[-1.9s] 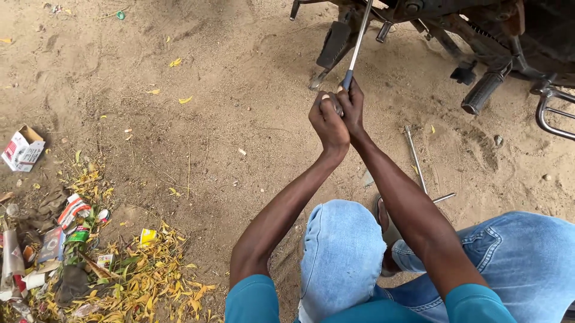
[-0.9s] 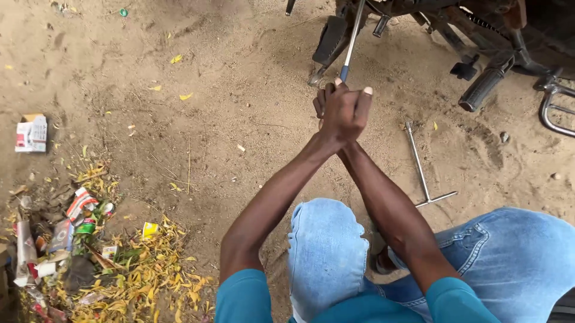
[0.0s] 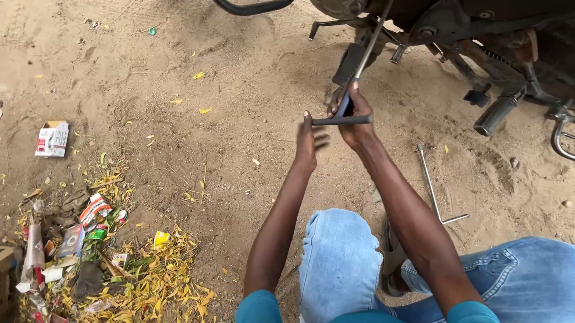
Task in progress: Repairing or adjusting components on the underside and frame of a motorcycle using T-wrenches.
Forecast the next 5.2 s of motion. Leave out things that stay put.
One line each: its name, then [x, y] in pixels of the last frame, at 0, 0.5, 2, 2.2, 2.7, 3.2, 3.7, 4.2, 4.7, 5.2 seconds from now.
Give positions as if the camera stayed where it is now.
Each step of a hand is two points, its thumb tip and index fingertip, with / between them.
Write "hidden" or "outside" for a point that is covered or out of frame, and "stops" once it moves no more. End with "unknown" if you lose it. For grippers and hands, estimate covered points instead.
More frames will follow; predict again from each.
T-wrench with dark blue handle: [361, 67] [365, 62] [396, 67] [380, 70] [375, 71] [371, 80] [369, 103] [438, 136] [454, 141] [444, 132]
left hand: [306, 115]/[316, 122] [332, 103]/[331, 112] [333, 95]/[338, 98] [311, 99]/[323, 109] [313, 105]/[318, 115] [303, 94]/[311, 113] [312, 132]/[319, 144] [438, 117]/[423, 116] [476, 84]/[491, 57] [467, 58]/[480, 39]
right hand: [355, 83]/[345, 97] [360, 77]/[351, 89] [365, 127]/[374, 128] [353, 128]/[362, 130] [344, 134]/[353, 129] [338, 144]/[340, 115] [349, 135]/[351, 131] [409, 169]/[412, 162] [432, 170]/[434, 161] [428, 165]/[430, 155]

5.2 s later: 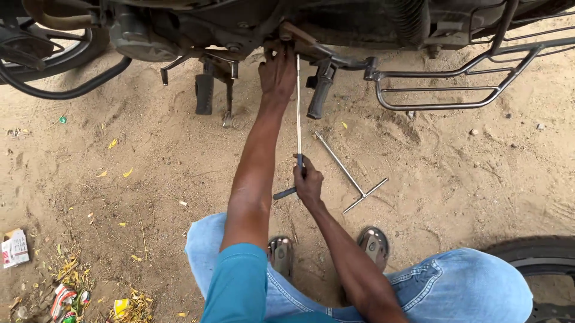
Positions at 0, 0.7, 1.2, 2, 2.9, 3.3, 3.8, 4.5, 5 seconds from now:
T-wrench with dark blue handle: [299, 130] [294, 125] [295, 126] [406, 143] [446, 110] [439, 115] [441, 111] [449, 110] [442, 112]
left hand: [285, 61]/[285, 42] [284, 56]/[282, 50] [284, 55]/[284, 58] [311, 49]/[306, 39] [325, 49]/[313, 50] [325, 52]/[314, 55] [326, 52]/[316, 54] [327, 51]/[315, 50] [335, 49]/[323, 37]
right hand: [297, 164]/[297, 154] [292, 155]/[292, 145] [294, 155]/[296, 146] [399, 170]/[405, 165] [438, 137]/[443, 132] [431, 146]/[438, 141] [432, 141]/[439, 137] [443, 138]/[434, 132] [435, 138]/[442, 131]

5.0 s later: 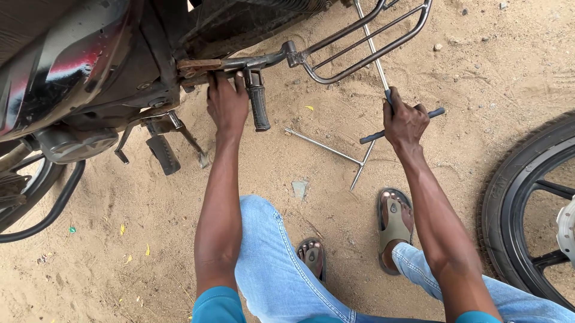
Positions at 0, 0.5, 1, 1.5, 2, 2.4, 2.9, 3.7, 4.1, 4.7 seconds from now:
T-wrench with dark blue handle: [380, 70] [383, 70] [384, 68] [367, 102] [304, 110] [286, 131] [286, 145] [294, 153] stops
all-steel T-wrench: [328, 149] [328, 149] [328, 149] [328, 149] [331, 133] [334, 135] [353, 121] [380, 46] stops
left hand: [238, 75]/[220, 69] [253, 80]/[240, 71] [263, 79]/[244, 69] [299, 94]/[295, 90] [301, 121]/[301, 120] [292, 138]/[282, 126] [292, 142]/[283, 134] [312, 135]/[305, 133] [330, 131]/[327, 131] [351, 126]/[348, 127]
right hand: [386, 99]/[390, 88] [390, 98]/[387, 92] [401, 96]/[388, 94] [363, 132]/[356, 127] [347, 149]/[347, 138] [351, 144]/[353, 142] [361, 135]/[360, 131] [386, 62]/[387, 62] stops

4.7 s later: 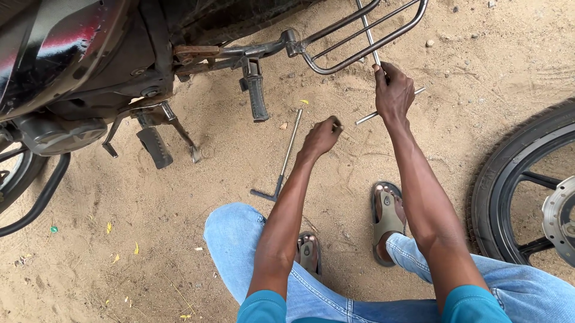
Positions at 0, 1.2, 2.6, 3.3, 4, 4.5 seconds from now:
all-steel T-wrench: [375, 54] [371, 55] [368, 62] [377, 64] [349, 55] [347, 55]
left hand: [343, 129]/[339, 129] [378, 117]/[371, 108] [420, 106]/[415, 113] [387, 98]/[378, 88] [329, 97]/[326, 73] [313, 113]/[310, 92]
right hand: [379, 67]/[381, 66] [374, 64]/[364, 66] [383, 90]/[374, 99] [394, 100]/[383, 100] [368, 79]/[357, 86] [368, 80]/[357, 86]

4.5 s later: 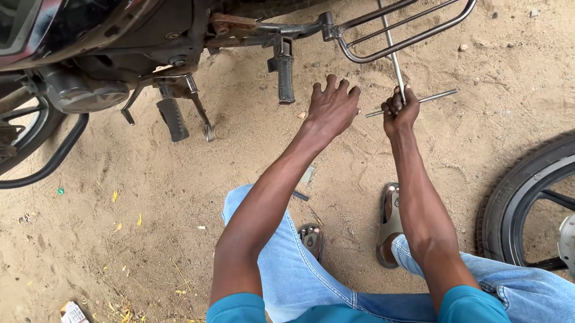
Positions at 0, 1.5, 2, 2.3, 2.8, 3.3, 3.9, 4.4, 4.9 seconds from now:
all-steel T-wrench: [394, 57] [274, 131] [280, 84] [279, 82] [268, 94] [275, 101] [272, 95] [268, 97] [262, 109]
left hand: [354, 111]/[353, 89] [233, 137]/[232, 134] [238, 141]/[237, 141] [240, 139]/[240, 138] [233, 73]/[231, 62] [244, 44]/[215, 23] [241, 46]/[220, 29] [231, 62]/[224, 48] [225, 74]/[219, 59]
right hand: [410, 86]/[398, 91] [298, 156]/[292, 161] [302, 101]/[294, 112] [293, 103]/[290, 106] [281, 125]/[284, 115] [285, 129]/[292, 121] [284, 126]/[289, 117] [280, 123]/[286, 115] [275, 134]/[277, 128]

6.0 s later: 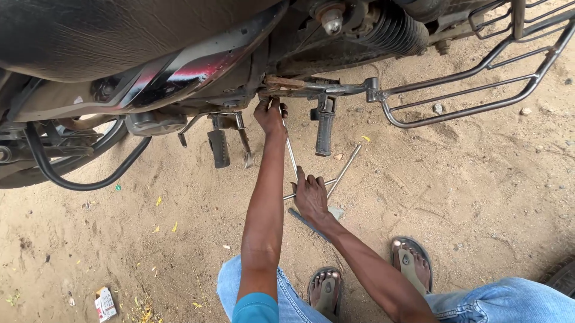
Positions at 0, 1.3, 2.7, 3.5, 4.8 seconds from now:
all-steel T-wrench: [291, 154] [300, 140] [383, 135] [377, 134] [379, 133]
left hand: [278, 96]/[276, 94] [289, 93]/[290, 90] [377, 77]/[372, 72] [383, 82]/[372, 86] [381, 81]/[368, 83]
right hand: [293, 184]/[300, 167] [303, 180]/[305, 158] [375, 169]/[374, 162] [372, 171]/[371, 163] [377, 165]/[373, 156]

